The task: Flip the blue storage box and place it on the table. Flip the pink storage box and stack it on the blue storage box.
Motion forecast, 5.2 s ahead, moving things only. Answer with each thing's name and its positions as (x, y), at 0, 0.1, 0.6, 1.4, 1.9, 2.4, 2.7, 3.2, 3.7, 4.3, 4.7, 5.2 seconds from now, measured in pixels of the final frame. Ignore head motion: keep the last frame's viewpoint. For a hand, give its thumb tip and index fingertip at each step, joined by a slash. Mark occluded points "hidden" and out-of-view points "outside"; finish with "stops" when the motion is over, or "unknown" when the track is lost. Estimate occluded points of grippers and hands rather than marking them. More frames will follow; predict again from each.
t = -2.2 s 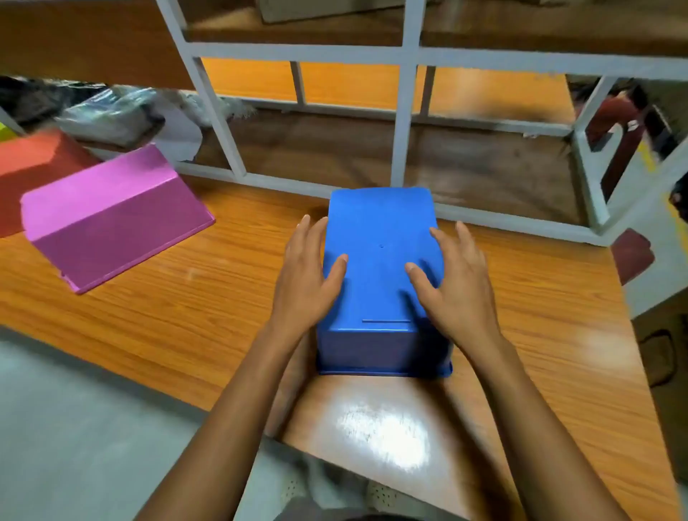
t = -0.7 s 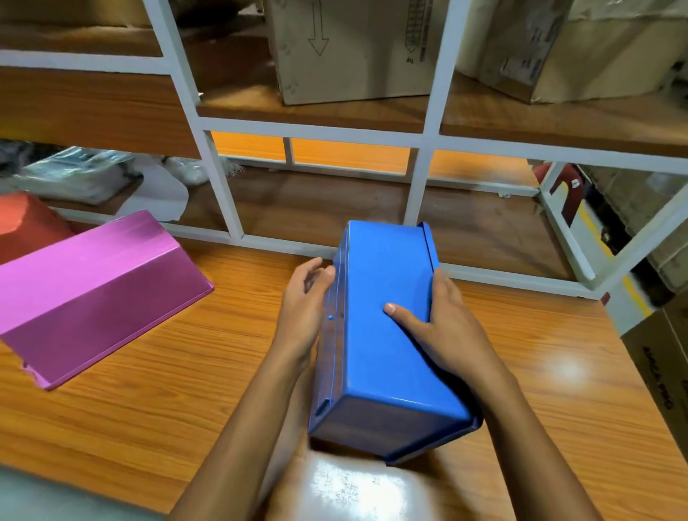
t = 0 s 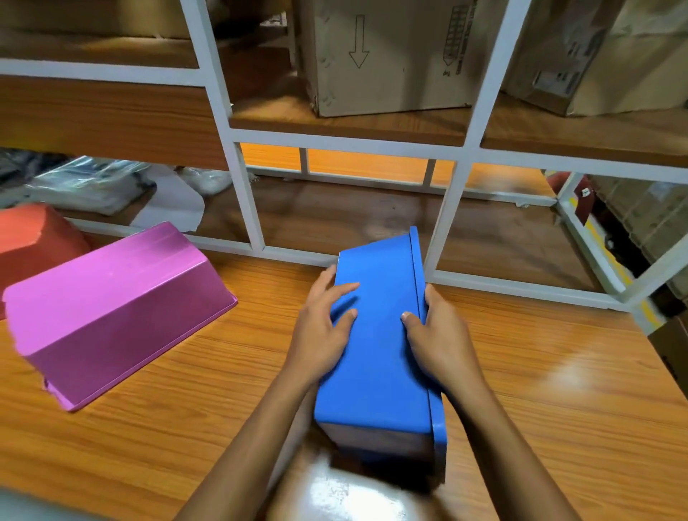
blue storage box: (382, 352) (371, 350) (323, 344) (359, 349) (503, 386) (575, 391) (572, 375) (549, 359) (568, 333) (613, 316) stops
left hand: (356, 306)/(357, 280) (364, 295)/(364, 279) (252, 326)/(272, 287) (279, 346)/(299, 315) (531, 449)/(536, 404) (655, 421)/(663, 429) (656, 361)/outside (616, 337)/(620, 338) (677, 321)/(624, 301) outside outside outside
right hand: (404, 310)/(414, 287) (387, 308)/(392, 286) (363, 348)/(369, 311) (394, 350)/(406, 327) outside outside outside outside outside outside outside outside/(138, 516)

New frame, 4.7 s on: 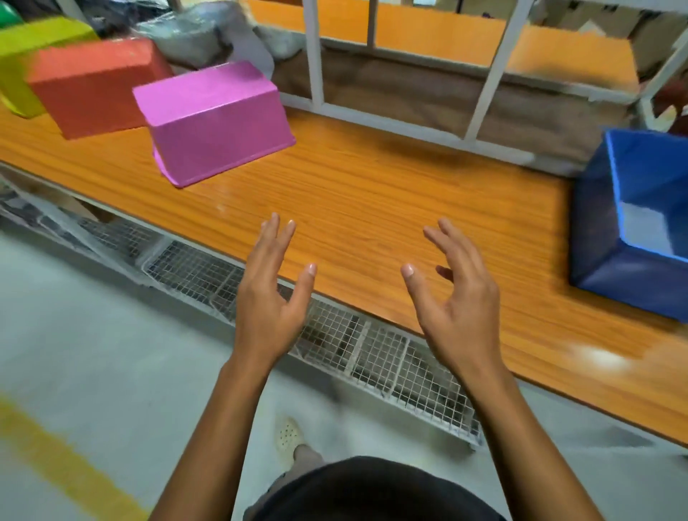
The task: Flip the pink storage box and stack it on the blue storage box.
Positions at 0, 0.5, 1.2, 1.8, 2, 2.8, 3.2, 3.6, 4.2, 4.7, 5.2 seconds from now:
pink storage box: (215, 120) (215, 120) (215, 120) (200, 130) (210, 135) (219, 129) (204, 116) (208, 125) (191, 127) (202, 141) (211, 136)
left hand: (313, 263)/(292, 219) (130, 206)/(106, 169) (118, 106)/(105, 80) (168, 62)/(164, 48) (182, 71)/(185, 76) (181, 92)/(195, 106) (154, 35)/(168, 39) (157, 69)/(164, 57) (122, 55)/(143, 42) (135, 90)/(151, 71) (145, 83)/(161, 64)
right hand: (407, 264)/(423, 227) (192, 204)/(213, 175) (162, 105)/(184, 93) (184, 101)/(231, 87) (175, 94)/(237, 109) (162, 33)/(188, 27) (171, 46)/(207, 43) (185, 64)/(188, 54) (185, 102)/(202, 97) (207, 122)/(216, 115) (188, 100)/(227, 123)

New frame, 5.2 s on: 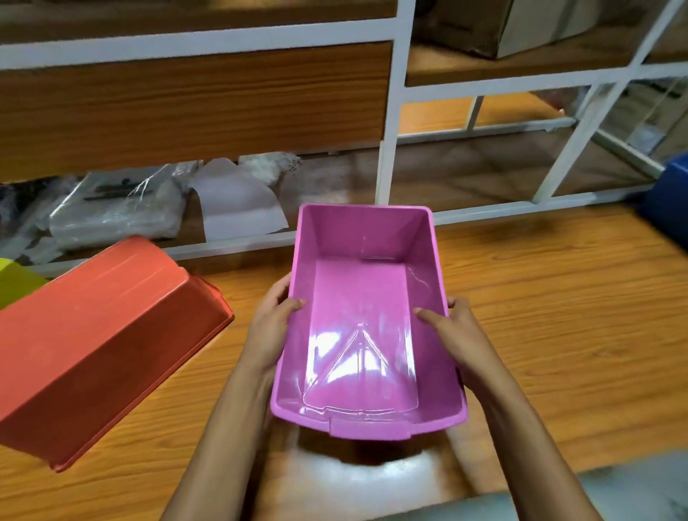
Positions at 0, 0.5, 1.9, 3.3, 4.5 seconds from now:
pink storage box: (368, 322) (609, 388) outside outside outside
left hand: (301, 308)/(310, 272) (526, 383)/(513, 320) outside outside outside
right hand: (406, 309)/(433, 306) (677, 415)/outside outside outside outside

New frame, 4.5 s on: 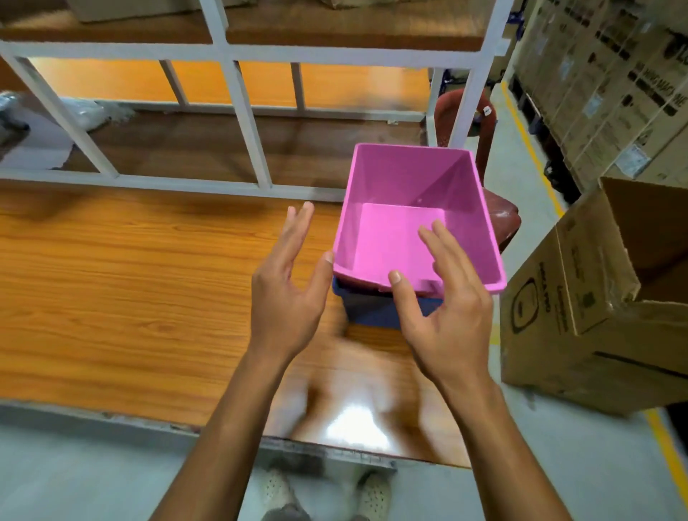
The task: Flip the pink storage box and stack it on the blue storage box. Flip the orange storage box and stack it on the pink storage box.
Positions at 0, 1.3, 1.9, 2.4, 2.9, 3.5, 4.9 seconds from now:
left hand: (326, 255)/(309, 207) outside outside outside outside outside outside
right hand: (399, 271)/(422, 229) outside outside outside outside outside outside

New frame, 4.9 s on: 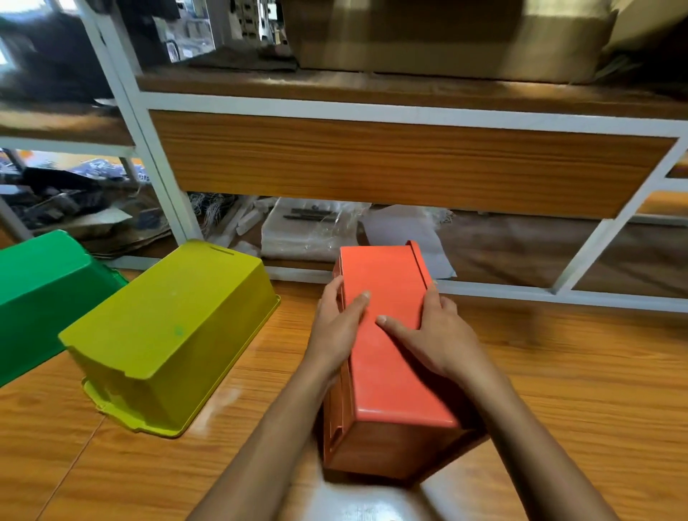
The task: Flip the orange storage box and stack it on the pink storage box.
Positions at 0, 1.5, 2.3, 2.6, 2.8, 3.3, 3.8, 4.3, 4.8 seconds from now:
orange storage box: (392, 360) (352, 358) (422, 354) (560, 397) outside outside outside outside outside
left hand: (370, 294)/(351, 277) (286, 330)/(288, 309) (370, 366)/(387, 327) (523, 422)/(540, 375) (678, 515)/outside outside outside outside outside
right hand: (381, 315)/(429, 289) (400, 334)/(424, 305) (478, 360)/(479, 361) outside outside outside outside outside outside

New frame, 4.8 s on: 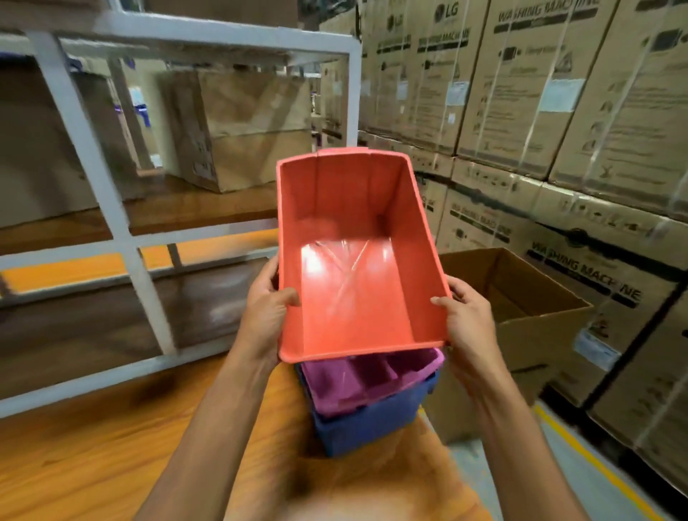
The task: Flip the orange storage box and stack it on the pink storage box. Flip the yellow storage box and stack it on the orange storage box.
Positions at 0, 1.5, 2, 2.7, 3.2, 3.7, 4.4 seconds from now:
orange storage box: (358, 258) (337, 320) (342, 305) (342, 305) hidden hidden hidden
left hand: (303, 305)/(308, 252) (341, 310)/(312, 293) (329, 329)/(304, 296) outside unknown
right hand: (433, 305)/(426, 277) (404, 307)/(403, 296) (384, 323)/(374, 292) outside unknown

